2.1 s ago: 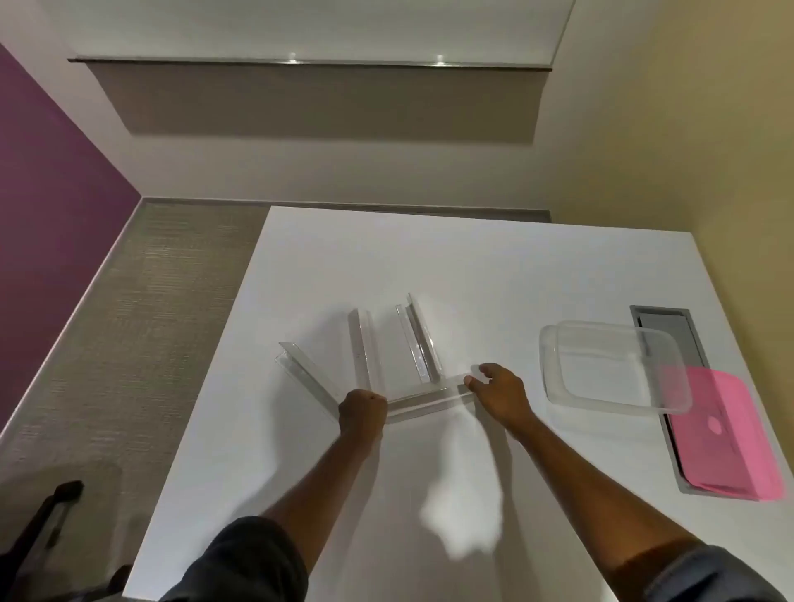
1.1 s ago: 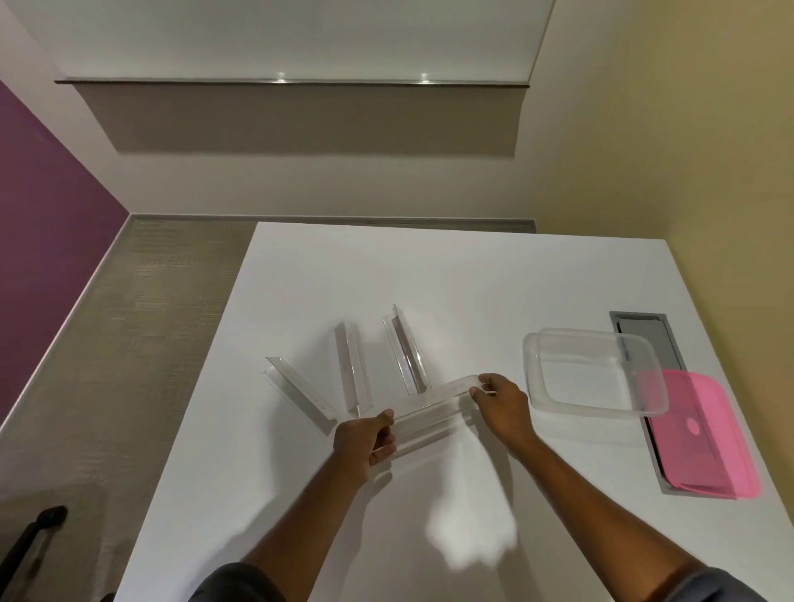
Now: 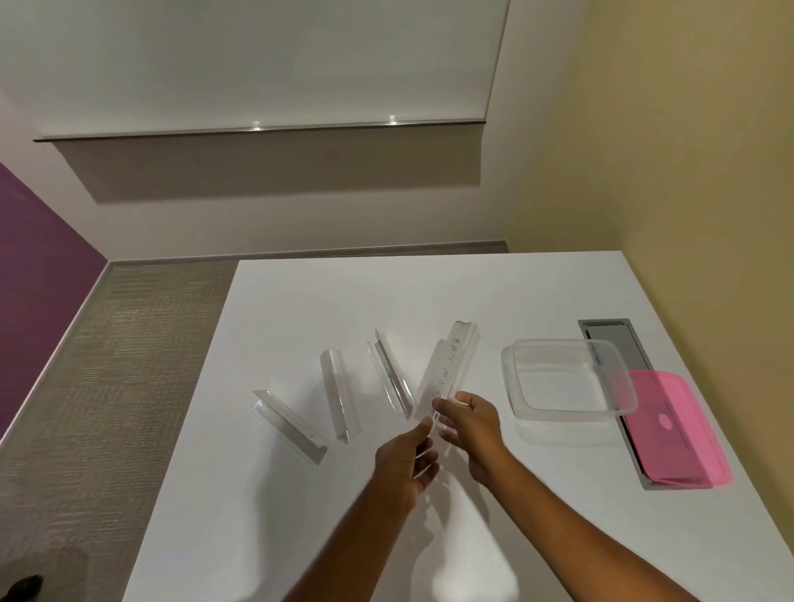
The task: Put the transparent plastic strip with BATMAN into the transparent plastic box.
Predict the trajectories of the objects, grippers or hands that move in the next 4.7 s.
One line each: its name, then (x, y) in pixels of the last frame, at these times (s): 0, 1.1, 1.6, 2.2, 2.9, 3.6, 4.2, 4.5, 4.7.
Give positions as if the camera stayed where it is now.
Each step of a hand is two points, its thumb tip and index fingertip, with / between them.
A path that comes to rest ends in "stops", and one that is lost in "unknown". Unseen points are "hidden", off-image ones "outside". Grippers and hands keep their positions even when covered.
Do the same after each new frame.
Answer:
transparent plastic strip labeled BATMAN: (447, 369) (466, 413) (505, 394) (559, 377) stops
left hand: (430, 424)/(427, 441) (422, 416)/(433, 381) (480, 413)/(477, 376) (517, 382)/(527, 367) (532, 366)/(533, 361) (527, 368)/(531, 367) (532, 362)/(537, 356) (500, 360)/(501, 353) (458, 375)/(456, 369)
right hand: (439, 403)/(446, 408) (493, 413)/(483, 408) (538, 425)/(533, 386) (595, 397)/(586, 357) (596, 380)/(587, 355) (593, 375)/(584, 369) (589, 370)/(580, 351) (548, 376)/(548, 358) (500, 387)/(498, 369)

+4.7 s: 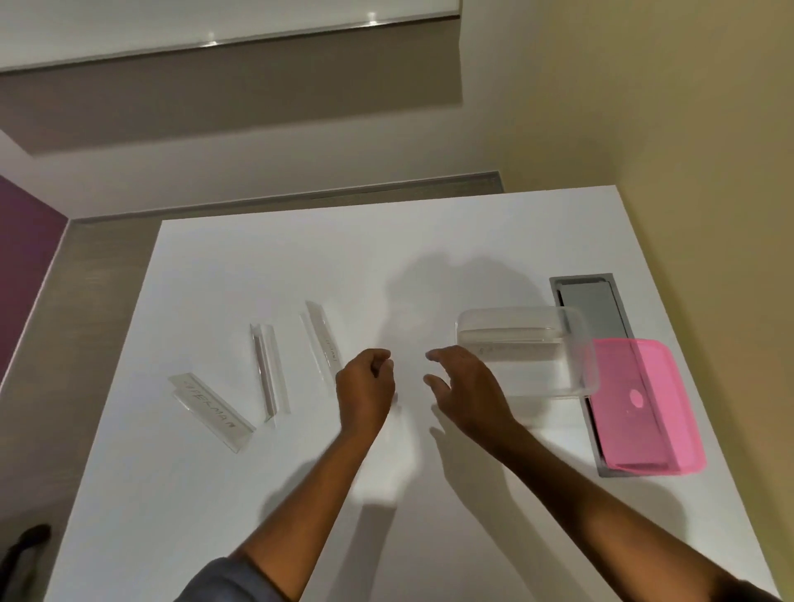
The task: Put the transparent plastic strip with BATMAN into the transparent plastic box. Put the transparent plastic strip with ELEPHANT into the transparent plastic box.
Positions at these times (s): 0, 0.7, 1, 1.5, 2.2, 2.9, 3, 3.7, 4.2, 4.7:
transparent plastic strip labeled ELEPHANT: (323, 344) (323, 344) (321, 345) (325, 343) (337, 359) (393, 384) (406, 389) (515, 360) (534, 364) (531, 375)
left hand: (383, 361)/(383, 352) (329, 377)/(333, 378) (331, 372)/(331, 372) (331, 380)/(331, 376) (333, 370)/(333, 369) (353, 401)/(354, 359) (361, 413)/(371, 371) (463, 364)/(479, 334) (478, 362)/(483, 354) (477, 371)/(482, 363)
right hand: (428, 376)/(429, 353) (340, 399)/(347, 386) (340, 399)/(340, 398) (338, 387)/(343, 369) (362, 416)/(362, 374) (455, 428)/(428, 387) (471, 427)/(440, 385) (573, 380)/(545, 341) (583, 371)/(561, 355) (571, 374)/(555, 363)

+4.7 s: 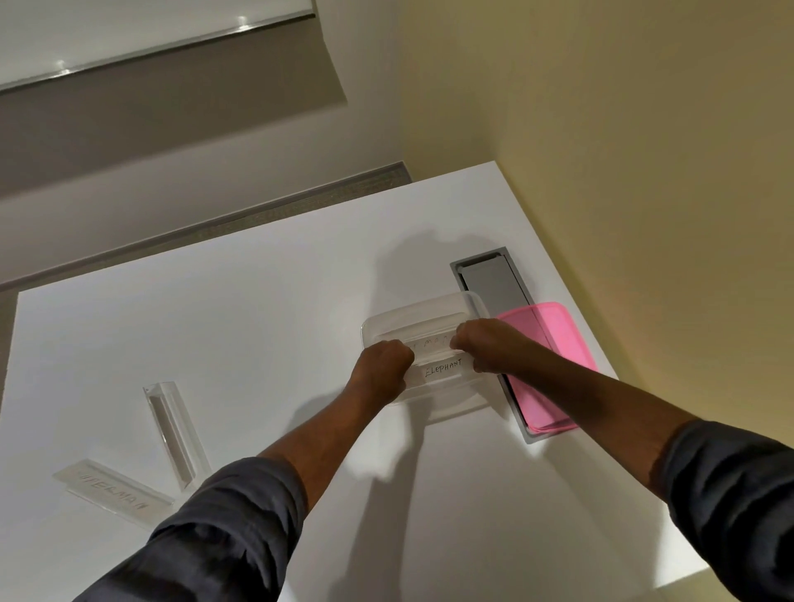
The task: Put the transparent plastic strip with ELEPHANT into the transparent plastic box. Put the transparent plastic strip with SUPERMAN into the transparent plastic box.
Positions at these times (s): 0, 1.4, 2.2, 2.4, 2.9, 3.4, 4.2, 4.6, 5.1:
transparent plastic strip labeled SUPERMAN: (114, 492) (114, 492) (114, 492) (114, 492) (107, 496) (76, 514) (107, 503) (189, 486) (276, 475)
left hand: (389, 377)/(394, 367) (358, 357)/(358, 353) (120, 497)/(136, 511) (105, 509)/(117, 533) (121, 506)/(123, 510) (98, 528)/(92, 532) (88, 525)/(101, 516) (124, 511)/(117, 476) (216, 528)/(239, 462)
right hand: (478, 355)/(463, 349) (410, 354)/(413, 343) (184, 492)/(191, 492) (157, 520)/(166, 519) (150, 529)/(156, 525) (116, 540)/(132, 512) (158, 539)/(169, 484) (251, 512)/(240, 462) (346, 484)/(321, 442)

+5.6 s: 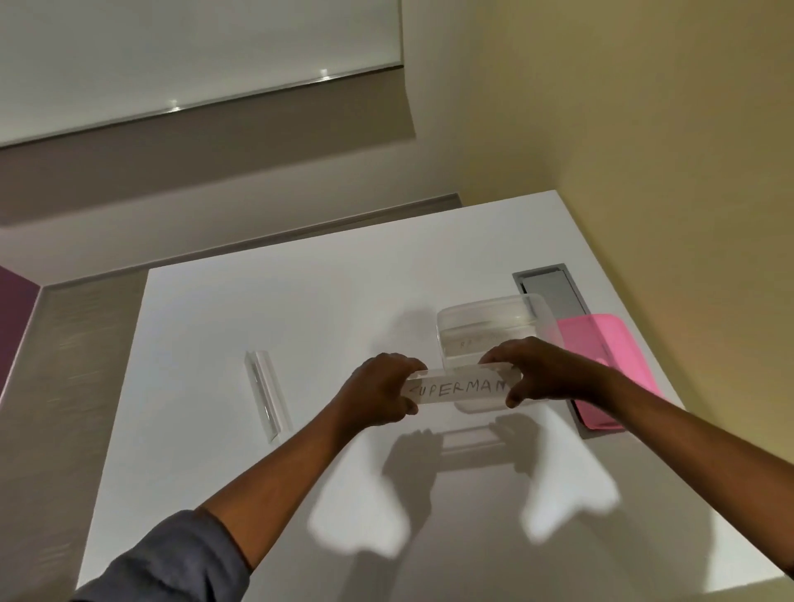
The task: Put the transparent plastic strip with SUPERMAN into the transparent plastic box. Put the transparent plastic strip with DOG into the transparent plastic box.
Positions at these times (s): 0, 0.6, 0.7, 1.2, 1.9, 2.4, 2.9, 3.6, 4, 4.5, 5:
transparent plastic strip labeled SUPERMAN: (459, 386) (497, 337) (499, 341) (497, 334) stops
transparent plastic strip labeled DOG: (267, 395) (267, 395) (267, 395) (267, 395) (267, 395) (267, 395) (267, 395) (267, 395) (260, 393) (260, 396) (251, 401)
left hand: (410, 408)/(425, 372) (450, 350)/(461, 330) (453, 346)/(462, 333) (454, 334)/(459, 330) (452, 335)/(459, 332) (465, 326)/(463, 316) (349, 360)/(346, 357) (247, 428)/(252, 420) (247, 435)/(252, 422) (246, 431)/(251, 419) (255, 427)/(261, 423)
right hand: (516, 405)/(488, 368) (542, 350)/(521, 323) (543, 349)/(523, 325) (539, 326)/(524, 317) (525, 324)/(515, 318) (509, 328)/(504, 309) (394, 345)/(394, 323) (270, 425)/(278, 414) (256, 426)/(273, 417) (269, 430)/(278, 428) (282, 416)/(275, 421)

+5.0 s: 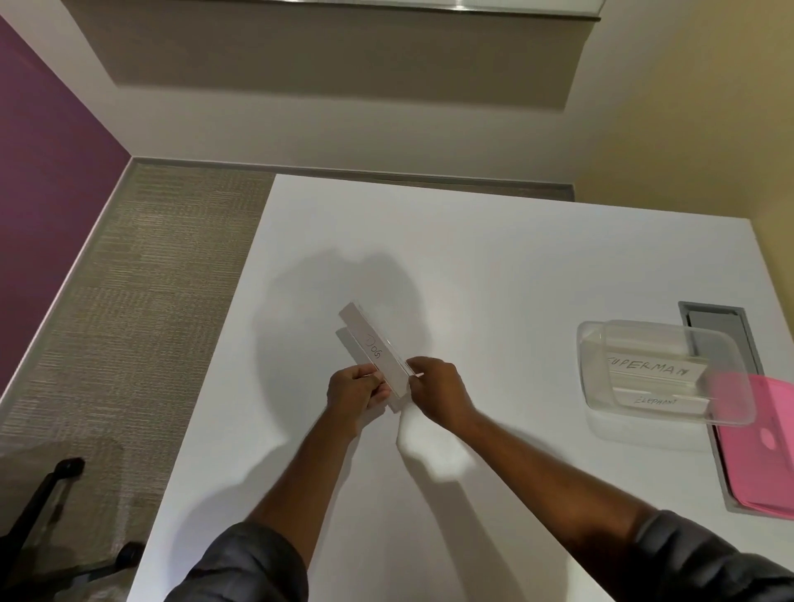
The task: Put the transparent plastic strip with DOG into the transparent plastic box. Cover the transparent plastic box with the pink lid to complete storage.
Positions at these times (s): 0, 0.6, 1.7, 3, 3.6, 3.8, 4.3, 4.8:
transparent plastic strip labeled DOG: (377, 351) (408, 343) (614, 395) (666, 393) (662, 398) (670, 403) stops
left hand: (380, 380)/(382, 377) (435, 375)/(436, 376) (579, 402)/(589, 363) (626, 383)/(627, 371) (628, 393)/(626, 374) (680, 374)/(675, 362) (780, 475)/(781, 467) (763, 490)/(768, 490)
right hand: (421, 381)/(409, 383) (450, 385)/(447, 352) (675, 433)/(647, 387) (713, 389)/(697, 378) (704, 393)/(691, 377) (731, 388)/(725, 368) outside outside

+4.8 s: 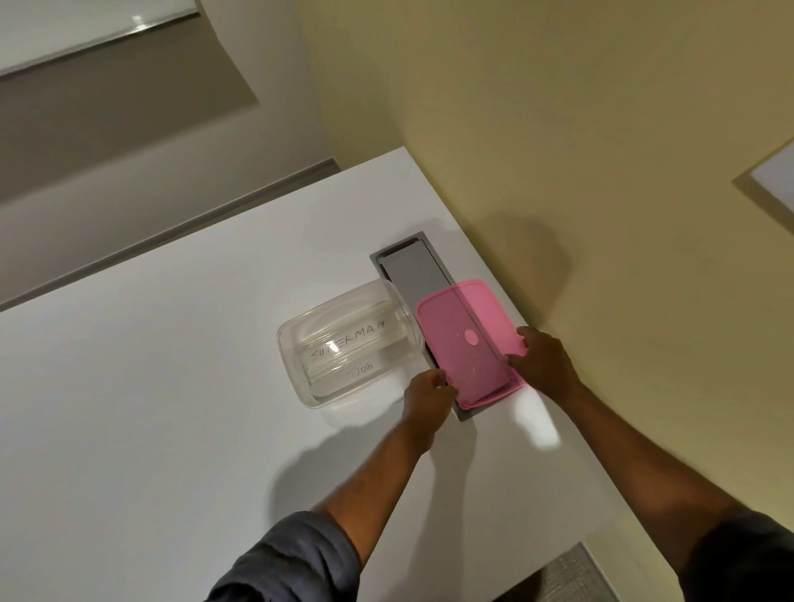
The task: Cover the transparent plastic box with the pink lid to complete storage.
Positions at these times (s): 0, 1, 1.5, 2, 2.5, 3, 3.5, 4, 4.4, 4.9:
pink plastic lid: (471, 340) (475, 321) (414, 302) (357, 320) (349, 336) stops
left hand: (451, 400)/(455, 397) (455, 361)/(460, 342) (346, 339)/(353, 309) (288, 358)/(285, 348) (295, 384)/(285, 369) (295, 385)/(283, 367) (298, 386)/(283, 368) (299, 386)/(282, 369) (299, 389)/(283, 370) (273, 330)/(276, 324)
right hand: (511, 359)/(523, 337) (490, 274)/(493, 269) (470, 292)/(486, 279) (420, 299)/(416, 299) (406, 310)/(405, 313) (410, 313)/(409, 315) (411, 315)/(411, 311) (409, 332)/(415, 328) (417, 338)/(418, 334) (417, 337)/(420, 338)

